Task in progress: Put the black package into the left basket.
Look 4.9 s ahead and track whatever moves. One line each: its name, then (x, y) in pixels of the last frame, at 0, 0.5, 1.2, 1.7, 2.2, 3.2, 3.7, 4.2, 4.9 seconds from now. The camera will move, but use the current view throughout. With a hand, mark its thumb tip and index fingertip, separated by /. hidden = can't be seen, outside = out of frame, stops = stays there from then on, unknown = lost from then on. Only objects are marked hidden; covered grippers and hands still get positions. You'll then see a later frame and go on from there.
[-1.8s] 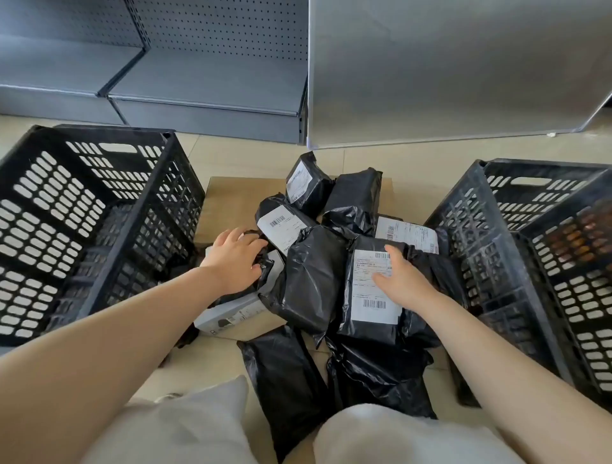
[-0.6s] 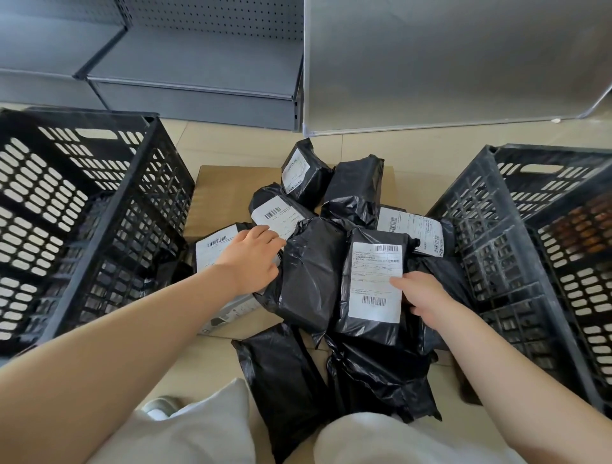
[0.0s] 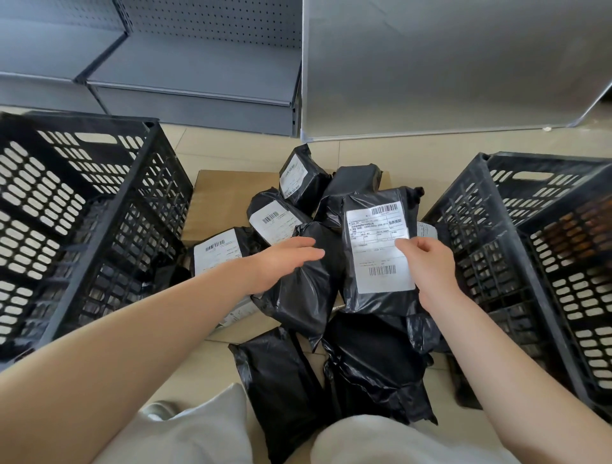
black package with layered white labels: (380, 251) (346, 227) (272, 196) (106, 146) (63, 180) (125, 232) (125, 232) (125, 233) hidden
left hand: (324, 255)/(317, 242) (335, 242)/(322, 230) (244, 194)/(246, 197) (66, 150)/(77, 153) (25, 179)/(35, 181) (117, 240)/(116, 241) unknown
right hand: (398, 240)/(405, 250) (361, 221)/(372, 236) (336, 219)/(339, 224) (172, 208)/(187, 200) (92, 221)/(129, 204) (93, 255)/(118, 234) (90, 255)/(116, 234) (91, 238)/(136, 223) (242, 192)/(267, 196)

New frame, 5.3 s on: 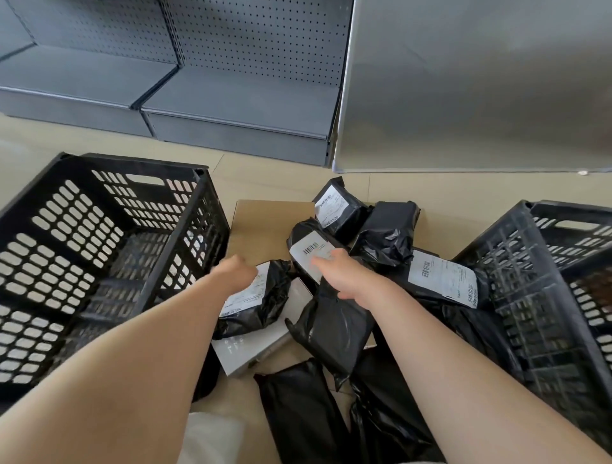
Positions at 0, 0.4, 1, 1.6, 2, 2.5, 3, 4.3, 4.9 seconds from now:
small black package with white label: (252, 298) (252, 296) (266, 283) (282, 245) (295, 258) (318, 238) (327, 207) (120, 203) (118, 251)
left hand: (250, 272)/(247, 268) (237, 290)/(225, 290) (238, 277)/(245, 264) (286, 209)/(296, 213) (309, 226)/(317, 234) (299, 218)/(291, 194) (311, 226)/(301, 226) (89, 213)/(95, 208) (90, 257)/(82, 256)
right hand: (313, 257)/(328, 254) (329, 274)/(331, 280) (331, 270)/(328, 275) (316, 236)/(321, 205) (325, 261)/(326, 243) (333, 254)/(334, 251) (323, 230)/(327, 227) (158, 233)/(197, 220) (147, 264)/(173, 244)

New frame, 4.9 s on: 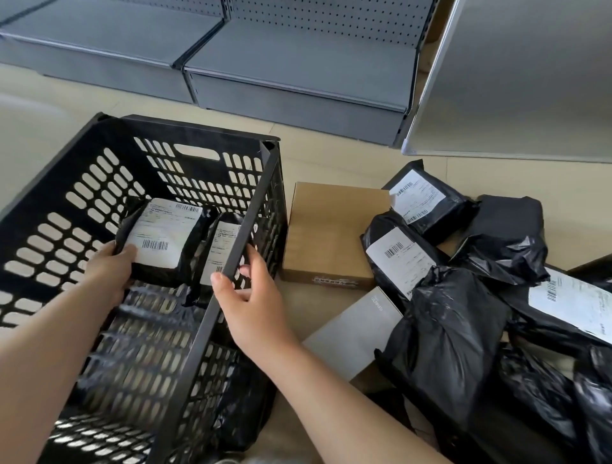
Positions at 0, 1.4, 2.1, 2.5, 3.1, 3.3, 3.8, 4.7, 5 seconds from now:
small black package with white label: (163, 239) (192, 246) (196, 248) (191, 251) stops
long black package with white label: (447, 340) (447, 340) (447, 340) (447, 340) (449, 352) (449, 349) (442, 345) (454, 279) (436, 275)
left hand: (131, 245)/(122, 242) (185, 270)/(157, 252) (188, 216)/(169, 208) (268, 182)/(254, 153) (402, 307)/(383, 280) (380, 318)/(366, 296) (389, 319)/(385, 308) (408, 259)/(416, 282) (402, 250)/(411, 277)
right hand: (211, 271)/(239, 241) (215, 275)/(242, 241) (255, 251)/(279, 232) (387, 224)/(400, 215) (473, 307)/(503, 295) (463, 302)/(504, 296) (436, 313)/(494, 296) (491, 253)/(459, 255) (473, 269)/(453, 250)

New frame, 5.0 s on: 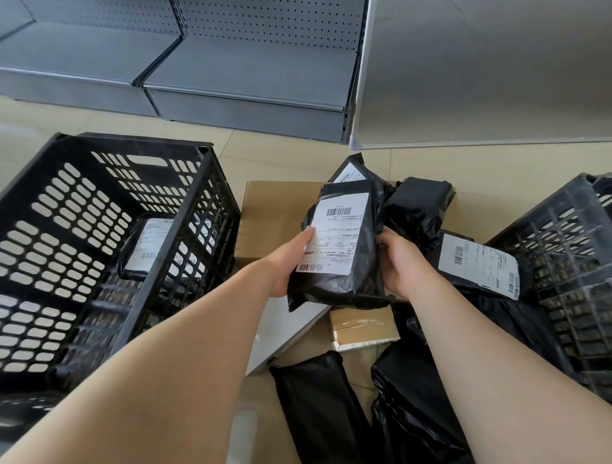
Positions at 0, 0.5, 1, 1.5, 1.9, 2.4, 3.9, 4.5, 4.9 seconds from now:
long black package with white label: (339, 246) (329, 237) (306, 208) (327, 229) (316, 276) (304, 273) (95, 316) (103, 344) (112, 344)
left hand: (315, 228)/(328, 251) (316, 237)/(318, 240) (313, 230)/(313, 228) (278, 212)/(268, 227) (309, 247)/(309, 252) (295, 245)/(294, 256) (96, 301)/(103, 301) (107, 334)/(120, 326) (132, 337)/(133, 328)
right hand: (372, 239)/(357, 226) (365, 217)/(351, 236) (336, 234)/(339, 237) (370, 220)/(367, 217) (345, 236)/(354, 231) (365, 212)/(373, 225) (154, 250)/(183, 242) (148, 249)/(182, 239) (146, 249)/(174, 240)

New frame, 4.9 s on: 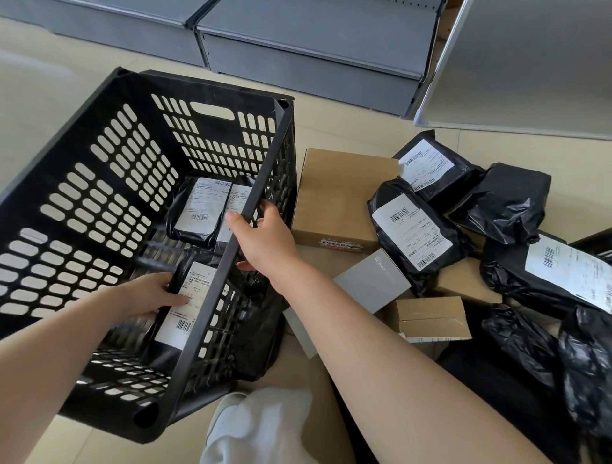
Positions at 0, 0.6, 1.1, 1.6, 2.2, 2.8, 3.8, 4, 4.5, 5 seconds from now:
black package with large white label: (258, 333) (258, 333) (258, 333) (258, 333) (256, 325) (276, 295) (320, 225) (317, 228) (310, 220) (299, 186)
flat light gray box: (354, 295) (354, 295) (354, 295) (354, 295) (350, 294) (346, 294) (339, 314) stops
left hand: (187, 301)/(186, 292) (205, 310)/(186, 293) (209, 306)/(183, 290) (226, 207)/(216, 208) (264, 198)/(268, 165) (268, 207)/(280, 177) (294, 205)/(286, 179) (297, 214)/(285, 180) (270, 197)/(283, 185) (241, 164)/(261, 162)
right hand: (226, 211)/(248, 204) (221, 209)/(247, 201) (231, 207)/(263, 201) (281, 261)/(293, 257) (271, 295)/(281, 304) (306, 268)/(300, 271) (359, 219)/(350, 213) (357, 215)/(348, 211) (356, 213)/(345, 210) (340, 193)/(315, 193)

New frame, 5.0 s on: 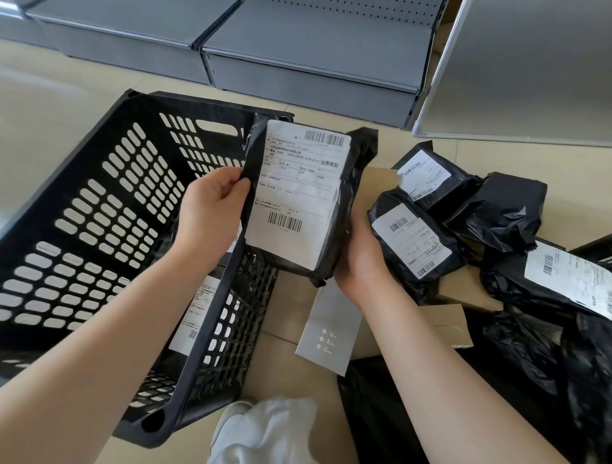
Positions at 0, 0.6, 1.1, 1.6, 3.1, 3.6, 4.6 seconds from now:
black package with large white label: (300, 197) (295, 178) (185, 178) (141, 275) (171, 287) (174, 280) (198, 303)
left hand: (243, 179)/(261, 177) (234, 160)/(245, 160) (130, 157)/(147, 161) (107, 248)/(115, 253) (173, 282)/(145, 273) (178, 276)/(148, 260) (294, 159)/(288, 139)
right hand: (338, 204)/(314, 205) (340, 186)/(315, 186) (256, 207)/(275, 192) (220, 249)/(260, 198) (224, 247)/(263, 202) (222, 247)/(262, 201) (374, 228)/(395, 207)

